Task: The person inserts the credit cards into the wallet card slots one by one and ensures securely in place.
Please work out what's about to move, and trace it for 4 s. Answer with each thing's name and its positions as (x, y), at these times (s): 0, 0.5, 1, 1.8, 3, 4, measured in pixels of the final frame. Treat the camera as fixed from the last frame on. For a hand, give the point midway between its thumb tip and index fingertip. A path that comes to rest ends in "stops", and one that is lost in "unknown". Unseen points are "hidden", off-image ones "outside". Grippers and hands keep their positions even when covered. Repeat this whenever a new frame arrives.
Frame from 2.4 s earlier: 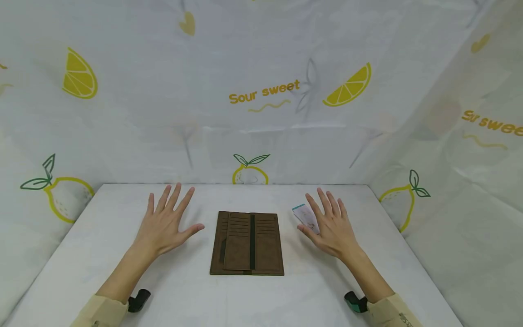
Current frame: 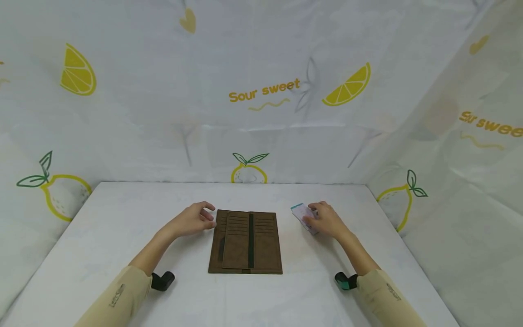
pale pink floral card: (305, 217) (304, 216) (305, 216) (307, 219) (280, 211) (268, 216)
right hand: (314, 214) (311, 216) (312, 216) (314, 208) (293, 201) (285, 208)

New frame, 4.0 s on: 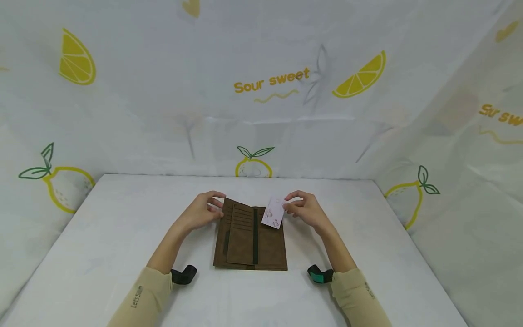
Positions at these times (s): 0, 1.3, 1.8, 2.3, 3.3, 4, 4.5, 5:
pale pink floral card: (274, 213) (271, 218) (270, 220) (269, 222) (269, 225) (269, 229) stops
right hand: (291, 204) (286, 210) (284, 213) (284, 217) (283, 223) (284, 229) stops

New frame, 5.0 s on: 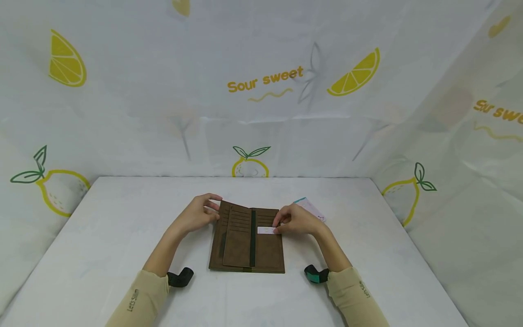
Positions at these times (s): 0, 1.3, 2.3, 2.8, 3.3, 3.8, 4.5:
pale pink floral card: (311, 210) (311, 210) (311, 210) (307, 211) (307, 211) (310, 213) (294, 209)
right hand: (281, 232) (280, 231) (311, 204) (313, 208) (313, 207) (317, 200) (305, 196)

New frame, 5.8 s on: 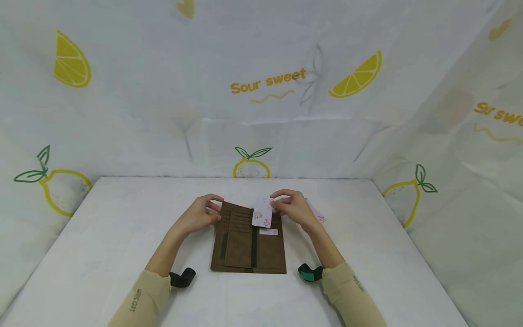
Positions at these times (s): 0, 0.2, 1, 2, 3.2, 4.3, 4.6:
pale pink floral card: (262, 213) (256, 213) (245, 215) (241, 219) (241, 221) (240, 226) (240, 228)
right hand: (278, 202) (271, 202) (258, 203) (254, 207) (254, 215) (253, 224) (253, 228)

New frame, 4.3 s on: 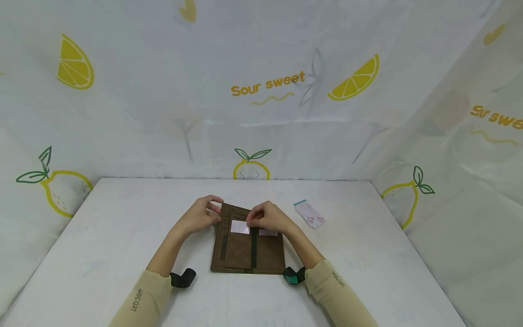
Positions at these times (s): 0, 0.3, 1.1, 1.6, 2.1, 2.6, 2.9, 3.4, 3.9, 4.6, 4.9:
right hand: (253, 225) (252, 228) (252, 229) (252, 230) (254, 224) (264, 218) (275, 214) (296, 209) (310, 208) stops

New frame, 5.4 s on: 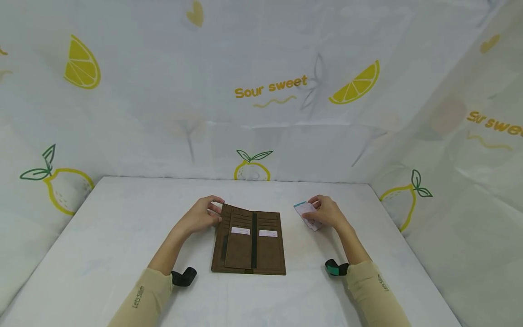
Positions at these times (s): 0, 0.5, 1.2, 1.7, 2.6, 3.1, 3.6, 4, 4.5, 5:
pale pink floral card: (308, 214) (311, 216) (292, 211) (281, 213) (270, 215) (266, 216) (267, 217) (267, 218) (267, 220) (267, 223)
right hand: (313, 210) (318, 206) (302, 200) (291, 202) (281, 203) (278, 206) (280, 210) (280, 213) (280, 219) (280, 223)

